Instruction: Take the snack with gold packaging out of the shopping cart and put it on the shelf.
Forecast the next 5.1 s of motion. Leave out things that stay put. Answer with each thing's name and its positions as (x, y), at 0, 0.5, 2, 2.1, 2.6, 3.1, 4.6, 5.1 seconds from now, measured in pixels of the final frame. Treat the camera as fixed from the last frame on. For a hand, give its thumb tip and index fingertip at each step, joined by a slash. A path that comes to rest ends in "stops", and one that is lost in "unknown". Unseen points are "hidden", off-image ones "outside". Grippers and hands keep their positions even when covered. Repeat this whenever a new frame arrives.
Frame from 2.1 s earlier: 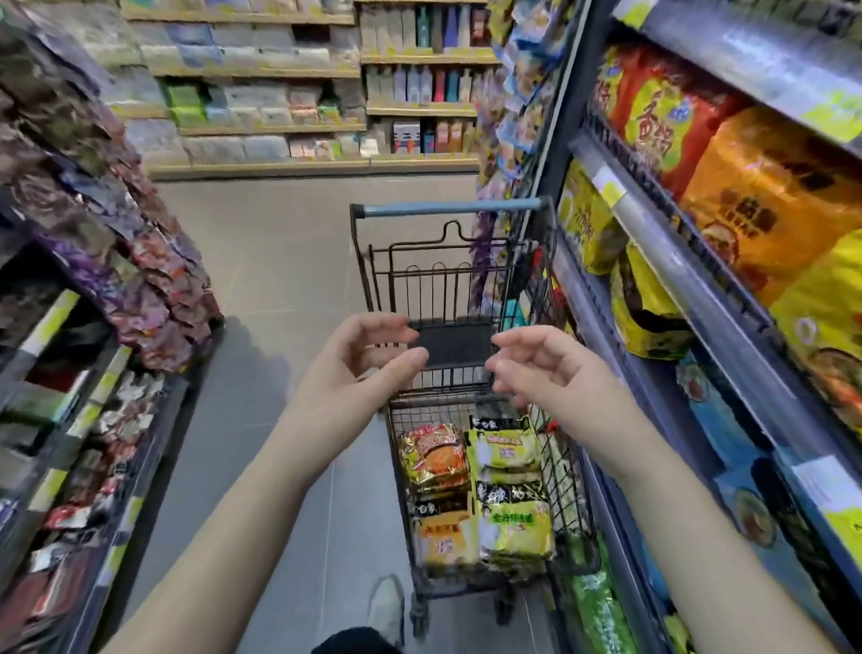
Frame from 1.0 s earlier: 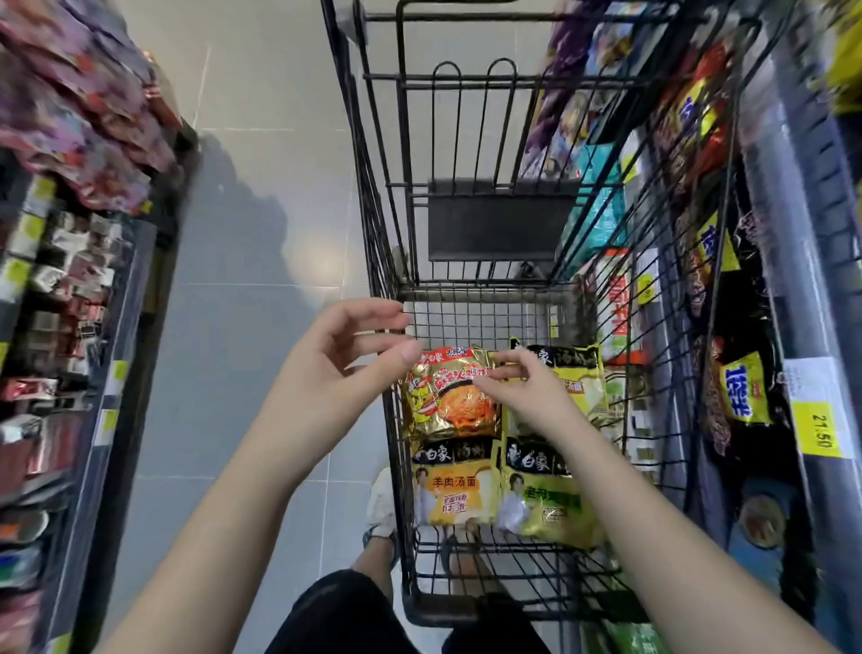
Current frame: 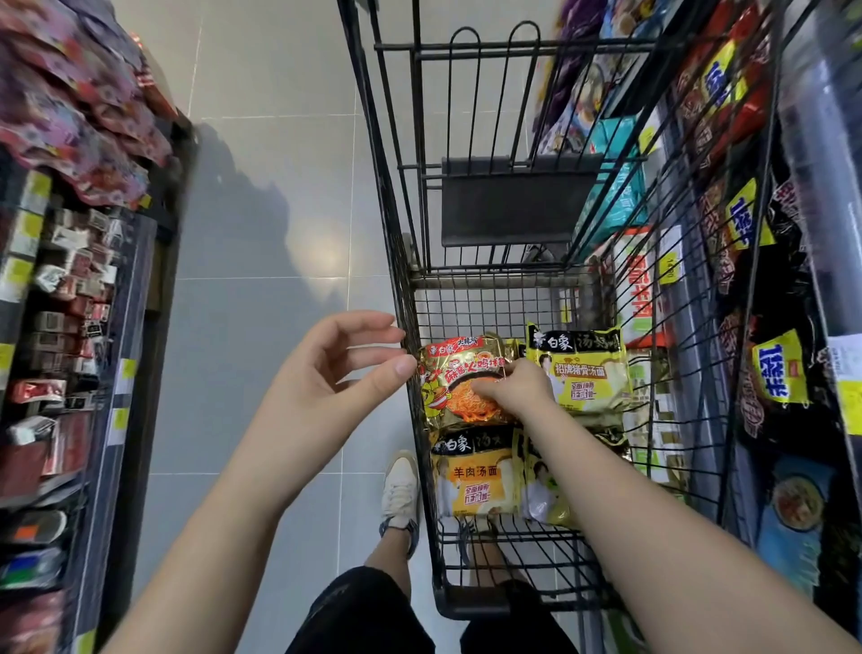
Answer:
gold noodle packet: (463, 380) (468, 375) (679, 384) (679, 384) (671, 386) (674, 373) hidden hidden
left hand: (415, 361)/(391, 329) (430, 378)/(412, 338) (485, 400)/(441, 389) (484, 400)/(438, 390) (495, 396)/(444, 400) (485, 369)/(440, 365) unknown
right hand: (471, 383)/(507, 372) (473, 373)/(502, 360) (748, 399)/(728, 360) (752, 400)/(727, 365) (725, 399)/(723, 366) (733, 389)/(738, 347) unknown

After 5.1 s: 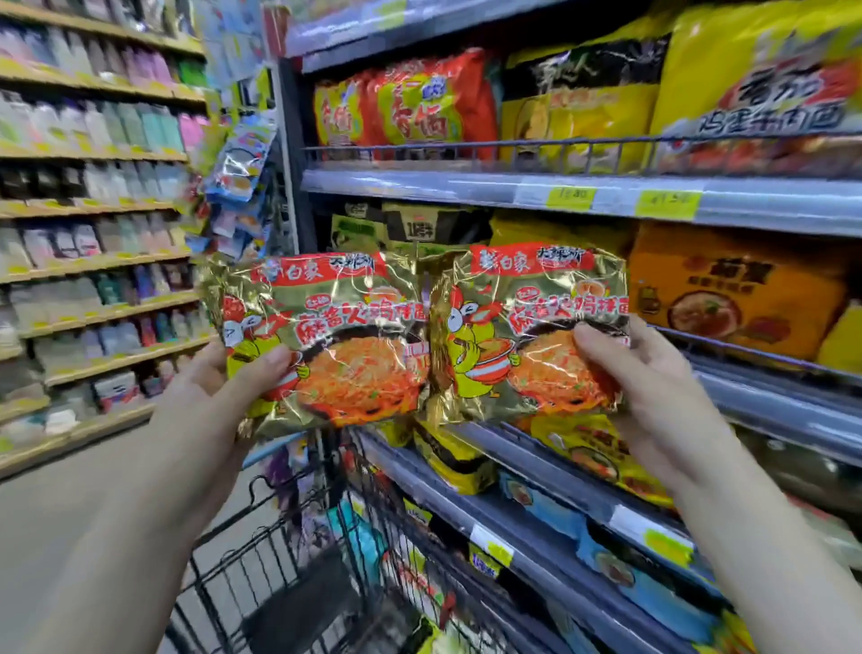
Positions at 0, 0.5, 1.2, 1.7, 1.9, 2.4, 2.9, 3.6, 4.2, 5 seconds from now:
gold noodle packet: (531, 332) outside hidden hidden hidden hidden hidden hidden hidden hidden
gold noodle packet: (323, 340) (723, 433) hidden hidden hidden hidden hidden hidden hidden hidden
left hand: (269, 358)/(254, 342) (650, 419)/(574, 338) unknown
right hand: (576, 339)/(568, 314) outside unknown

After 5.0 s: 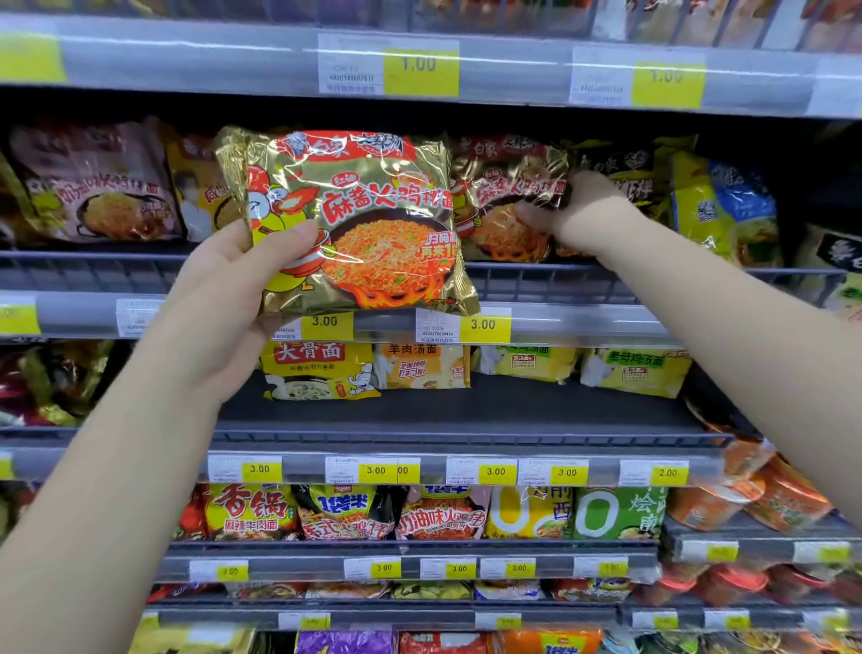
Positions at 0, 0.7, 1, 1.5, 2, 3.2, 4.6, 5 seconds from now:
gold noodle packet: (508, 198) (552, 201) (522, 246) (522, 246) (522, 246) (522, 246) hidden hidden
gold noodle packet: (350, 221) (450, 188) (492, 179) (507, 189) (500, 211) (499, 189) hidden hidden
left hand: (310, 225)/(315, 218) (414, 179)/(408, 177) (465, 160)/(445, 159) (483, 190)/(443, 177) (476, 235)/(428, 201) (275, 231)/(241, 183) unknown
right hand: (513, 207)/(552, 195) (544, 190)/(576, 179) (555, 156)/(554, 169) (547, 198)/(574, 177) (538, 231)/(566, 207) (326, 256)/(335, 218) outside outside

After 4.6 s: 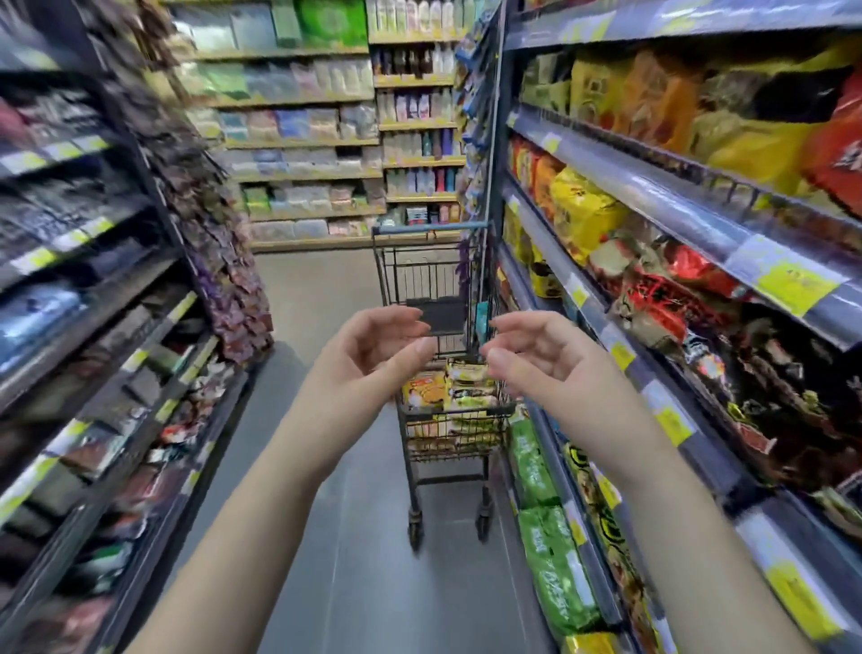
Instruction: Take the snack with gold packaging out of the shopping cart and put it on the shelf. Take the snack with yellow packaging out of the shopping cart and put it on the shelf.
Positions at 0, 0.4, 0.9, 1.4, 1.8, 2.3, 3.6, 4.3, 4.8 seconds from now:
yellow noodle packet: (424, 391) (424, 391) (424, 391) (424, 391) (424, 391) (425, 391) (426, 410) (422, 357) (390, 312)
left hand: (424, 348)/(420, 318) (423, 293)/(415, 282) (384, 241)/(382, 238) (392, 247)/(390, 248) (412, 300)/(406, 304) (430, 359)/(415, 368) (427, 389)/(417, 395) (419, 331)/(412, 337) (384, 284)/(382, 291)
right hand: (497, 354)/(493, 327) (463, 286)/(458, 275) (405, 237)/(407, 234) (415, 244)/(415, 243) (434, 275)/(434, 275) (447, 299)/(446, 297) (455, 304)/(455, 309) (453, 302)/(453, 301) (432, 296)/(434, 297)

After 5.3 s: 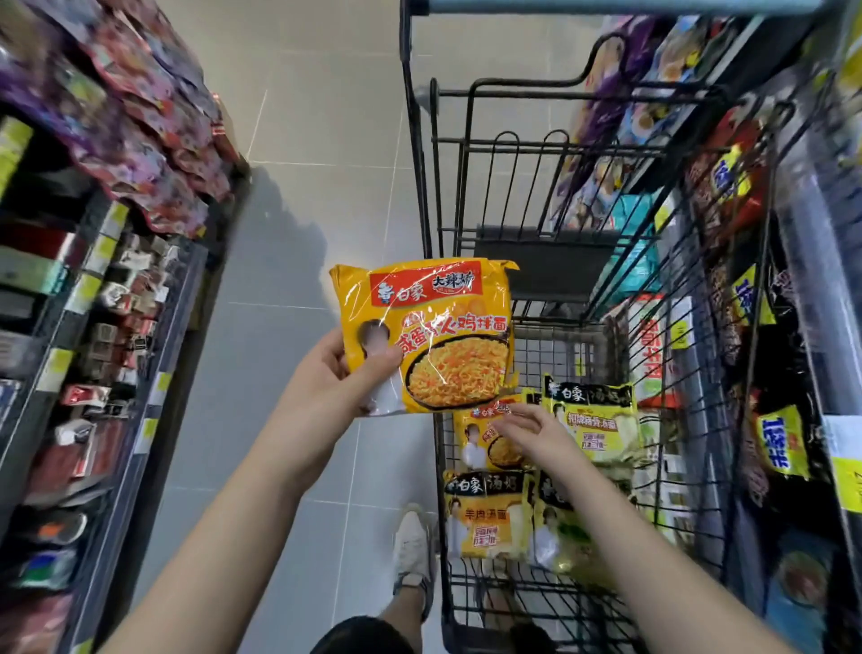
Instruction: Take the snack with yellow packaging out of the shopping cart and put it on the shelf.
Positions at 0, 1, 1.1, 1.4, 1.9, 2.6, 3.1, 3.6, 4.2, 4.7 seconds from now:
yellow noodle packet: (424, 336) (405, 350) (402, 351) (397, 358) (419, 363) (414, 366) (401, 356) (370, 298) hidden hidden
yellow noodle packet: (490, 433) (495, 431) (494, 431) (492, 431) (493, 430) (483, 430) (485, 426) (592, 334) hidden hidden
left hand: (401, 349)/(397, 334) (387, 367)/(380, 349) (375, 370)/(377, 350) (379, 374)/(374, 355) (392, 379)/(391, 358) (393, 380)/(386, 359) (377, 369)/(377, 353) (335, 322)/(345, 287) unknown
right hand: (493, 419)/(506, 405) (479, 433)/(518, 417) (480, 434)/(510, 422) (488, 436)/(515, 417) (473, 433)/(511, 422) (482, 429)/(501, 425) (475, 426)/(494, 419) (599, 336)/(601, 316) unknown

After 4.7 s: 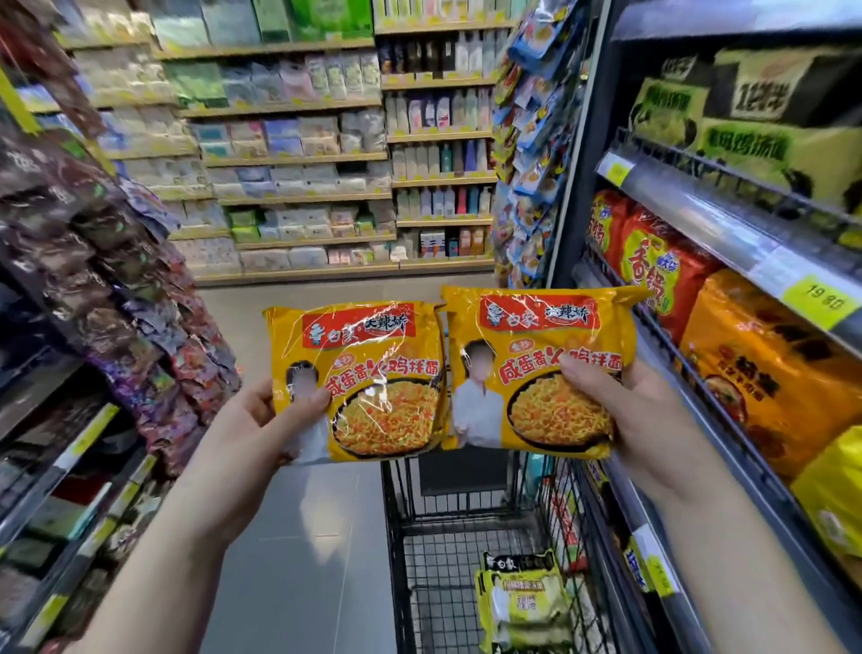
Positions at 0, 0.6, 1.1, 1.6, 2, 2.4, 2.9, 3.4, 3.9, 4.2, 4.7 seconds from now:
yellow noodle packet: (357, 382) (313, 477) hidden hidden hidden hidden hidden hidden hidden hidden hidden
yellow noodle packet: (539, 371) (567, 590) hidden hidden hidden hidden hidden hidden hidden hidden hidden
left hand: (318, 379)/(321, 380) (270, 497)/(304, 451) unknown
right hand: (568, 365)/(559, 332) (596, 643)/(620, 547) unknown

